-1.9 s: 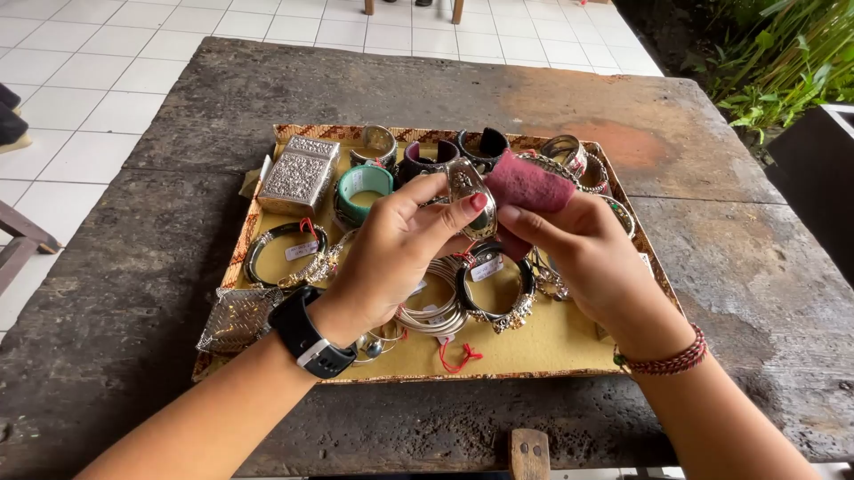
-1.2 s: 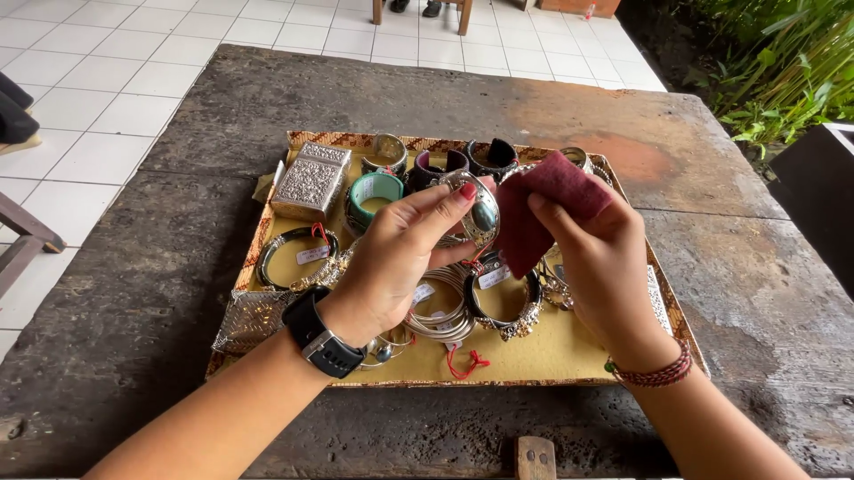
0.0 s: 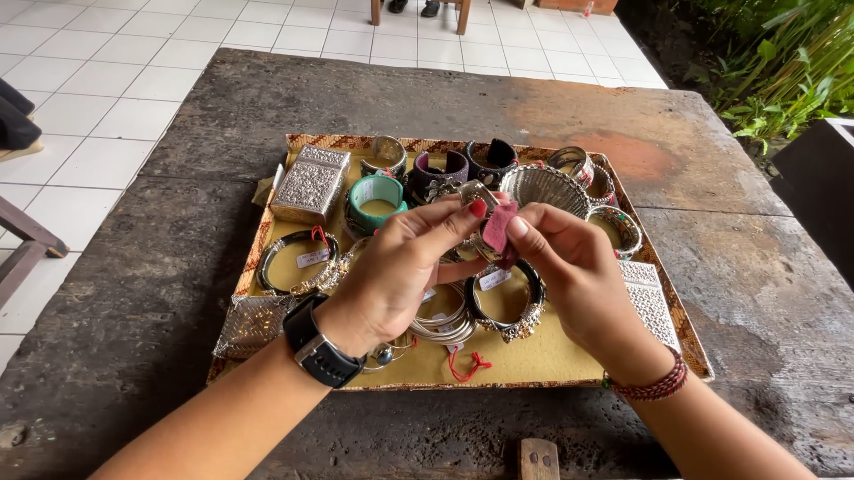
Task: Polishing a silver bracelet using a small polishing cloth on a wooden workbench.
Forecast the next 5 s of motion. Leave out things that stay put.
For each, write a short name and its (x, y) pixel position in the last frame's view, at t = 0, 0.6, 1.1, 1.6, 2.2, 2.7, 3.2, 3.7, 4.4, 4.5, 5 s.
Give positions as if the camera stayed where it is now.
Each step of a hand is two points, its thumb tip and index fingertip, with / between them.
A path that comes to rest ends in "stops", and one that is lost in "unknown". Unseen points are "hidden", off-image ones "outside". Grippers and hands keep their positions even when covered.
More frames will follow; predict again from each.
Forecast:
silver cuff bracelet with dark stone: (480, 221) (479, 219) (476, 222) (485, 233) (487, 239) (477, 228) (482, 231) (492, 223) (485, 219) (482, 219) (465, 216)
maroon polishing cloth: (500, 228) (503, 231) (501, 234) (508, 238) (506, 240) (502, 235) (508, 231) (513, 215) (515, 211) (513, 212) (540, 202)
left hand: (475, 216)/(499, 199) (478, 223)/(497, 212) (472, 207)/(484, 211) (484, 219)/(505, 221) (485, 225)/(504, 218) (466, 209)/(479, 204) (469, 213)/(484, 205) (469, 214)/(480, 206) (461, 211)/(471, 207) (459, 207)/(471, 203) (450, 197)/(473, 194)
right hand: (510, 229)/(506, 249) (507, 227)/(500, 242) (502, 240)/(495, 236) (501, 232)/(497, 247) (498, 227)/(502, 265) (496, 251)/(493, 241) (501, 230)/(506, 248) (511, 211)/(512, 247) (514, 223)/(517, 239) (514, 222)/(510, 239) (592, 167)/(541, 183)

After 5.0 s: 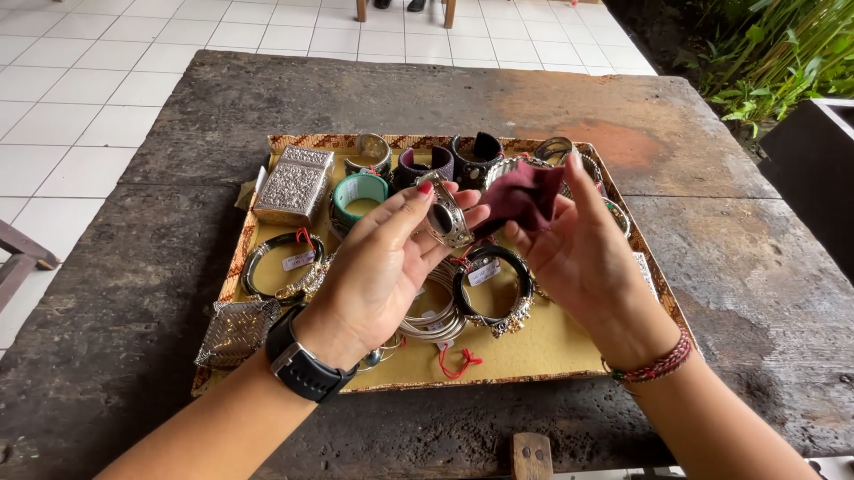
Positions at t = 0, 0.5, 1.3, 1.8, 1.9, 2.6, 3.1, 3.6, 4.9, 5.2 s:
silver cuff bracelet with dark stone: (446, 213) (483, 218) (474, 217) (481, 235) (480, 233) (469, 241) (475, 226) (480, 227) (498, 225) (494, 217)
maroon polishing cloth: (522, 196) (534, 182) (506, 204) (506, 216) (504, 213) (493, 220) (497, 207) (498, 214) (501, 236) (527, 219)
left hand: (429, 194)/(453, 190) (497, 263)/(506, 239) (487, 256)/(489, 235) (491, 278)/(495, 237) (490, 267)/(503, 256) (478, 262)/(494, 248) (484, 246)/(498, 227) (486, 246)/(500, 234) (478, 257)/(499, 248) (485, 266)/(498, 258)
right hand: (572, 158)/(523, 176) (523, 193)/(526, 185) (506, 228)/(493, 210) (501, 215)/(485, 236) (492, 210)/(483, 235) (492, 199)/(483, 228) (491, 181)/(479, 217) (487, 189)/(479, 221) (522, 190)/(491, 216) (558, 176)/(520, 187)

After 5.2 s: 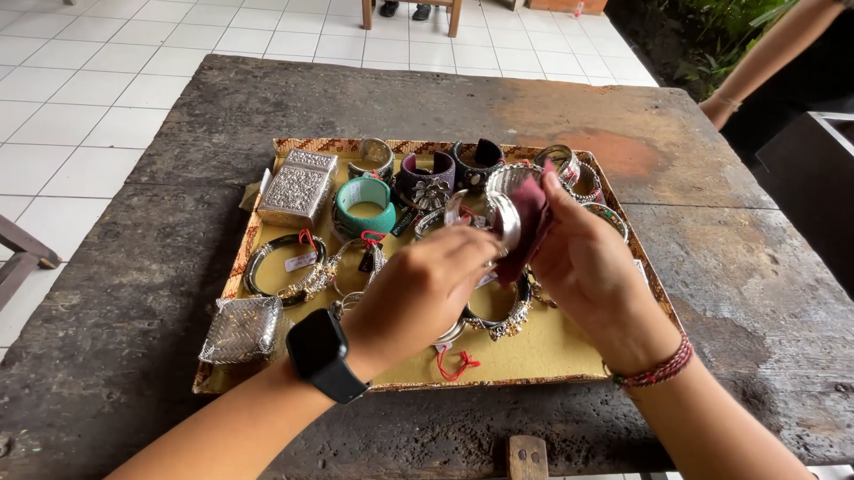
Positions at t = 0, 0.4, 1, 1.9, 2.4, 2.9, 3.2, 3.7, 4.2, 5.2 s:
silver cuff bracelet with dark stone: (494, 220) (483, 212) (450, 230) (479, 230) (475, 229) (471, 220) (467, 217) (454, 220) (451, 220) (456, 214)
maroon polishing cloth: (526, 223) (523, 202) (481, 211) (496, 242) (495, 238) (495, 244) (497, 239) (482, 222) (476, 229) (479, 230)
left hand: (484, 268)/(497, 260) (498, 252)/(488, 225) (488, 245)/(488, 200) (499, 263)/(502, 208) (494, 260)/(498, 206) (490, 254)/(492, 201) (491, 245)/(503, 218) (454, 214)/(470, 201) (456, 213)/(474, 194) (474, 232)/(489, 206)
right hand: (556, 181)/(520, 191) (558, 201)/(526, 183) (492, 229)/(480, 221) (494, 214)/(493, 250) (487, 219)/(490, 250) (488, 231)/(474, 228) (487, 226)/(480, 239) (478, 238)/(460, 235) (475, 240)/(454, 224) (486, 228)/(470, 254)

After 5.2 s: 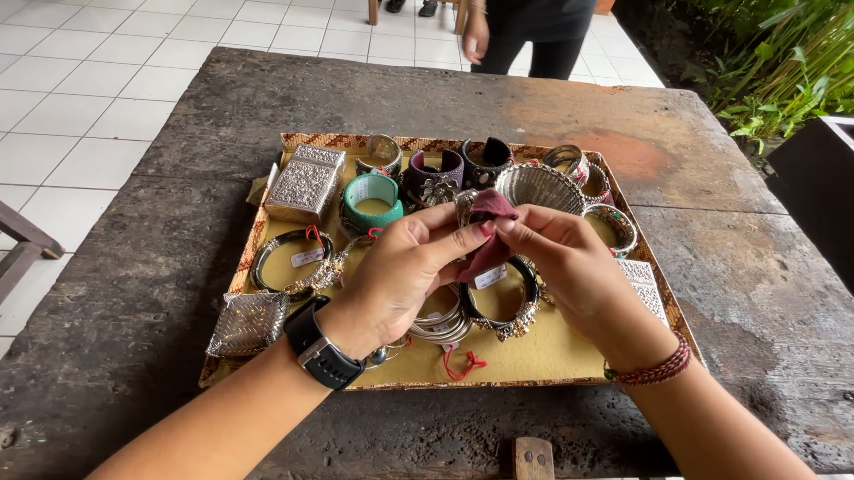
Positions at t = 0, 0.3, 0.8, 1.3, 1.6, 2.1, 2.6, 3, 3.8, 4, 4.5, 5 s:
silver cuff bracelet with dark stone: (467, 213) (464, 213) (469, 214) (473, 215) (473, 218) (471, 218) (463, 218) (471, 218) (480, 228) (477, 230) (483, 234) (485, 247)
maroon polishing cloth: (490, 229) (486, 227) (492, 235) (500, 236) (502, 223) (498, 218) (490, 231) (495, 240) (505, 255) (504, 233) (502, 260) (510, 251)
left hand: (485, 232)/(500, 206) (473, 220)/(489, 195) (482, 225)/(504, 206) (509, 225)/(502, 204) (490, 213)/(486, 201) (488, 211)/(483, 203) (485, 210)/(486, 198) (495, 230)/(499, 219) (510, 237)/(512, 212) (504, 220)/(506, 196) (507, 244)/(501, 217) (520, 257)/(523, 221)
right hand: (497, 227)/(481, 254) (485, 240)/(479, 244) (495, 233)/(479, 243) (485, 218)/(483, 245) (499, 206)/(488, 227) (531, 191)/(492, 215) (482, 241)/(464, 235) (493, 218)/(486, 231) (495, 221)/(490, 241) (490, 232)/(482, 235) (495, 233)/(490, 252) (492, 226)/(497, 250)

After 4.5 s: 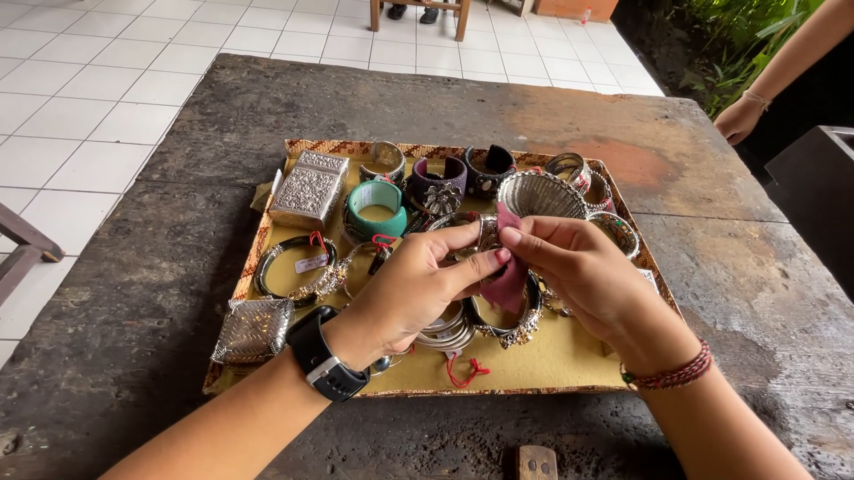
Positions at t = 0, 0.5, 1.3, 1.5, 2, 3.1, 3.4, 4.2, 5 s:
silver cuff bracelet with dark stone: (487, 240) (489, 254) (485, 258) (493, 259) (488, 263) (484, 255) (482, 242) (472, 232) (523, 225)
maroon polishing cloth: (506, 267) (514, 257) (511, 244) (519, 243) (514, 258) (518, 249) (516, 252) (517, 243) (572, 213)
left hand: (511, 251)/(504, 223) (524, 263)/(527, 227) (502, 279)/(510, 240) (510, 283)/(507, 225) (500, 286)/(514, 235) (506, 273)/(497, 267) (485, 288)/(499, 281) (483, 278)/(498, 266) (510, 271)/(524, 255)
right hand: (500, 239)/(494, 258) (496, 232)/(500, 256) (490, 230)/(496, 250) (508, 217)/(501, 243) (495, 225)/(500, 253) (507, 227)/(508, 242) (521, 210)/(512, 237) (526, 207)/(507, 237) (564, 223)/(547, 194)

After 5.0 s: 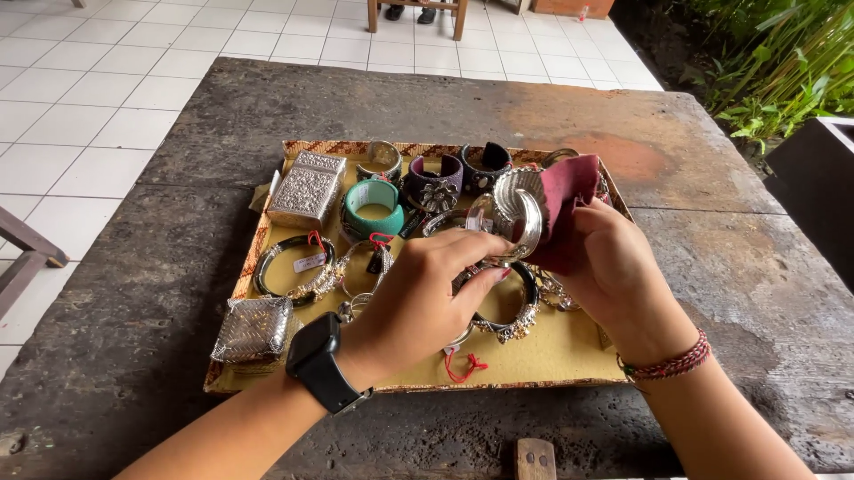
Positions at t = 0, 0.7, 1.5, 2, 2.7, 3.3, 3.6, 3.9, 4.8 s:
silver cuff bracelet with dark stone: (512, 223) (472, 212) (465, 218) (495, 210) (474, 233) (458, 222) (462, 218) stops
maroon polishing cloth: (564, 211) (504, 215) (498, 209) (539, 195) (514, 223) (495, 240) (474, 265) (482, 263) (479, 271)
left hand: (501, 268)/(514, 252) (454, 246)/(482, 247) (480, 250)/(480, 244) (484, 249)/(490, 244) (480, 221)/(472, 219) (462, 202)/(456, 204) (472, 211)/(467, 206) (480, 222)/(469, 233) (476, 216)/(480, 207)
right hand: (556, 221)/(539, 193) (511, 236)/(499, 223) (508, 226)/(503, 230) (558, 178)/(536, 182) (534, 225)/(505, 201) (527, 196)/(485, 217) (463, 258)/(465, 239) (487, 232)/(483, 253) (483, 236)/(474, 237)

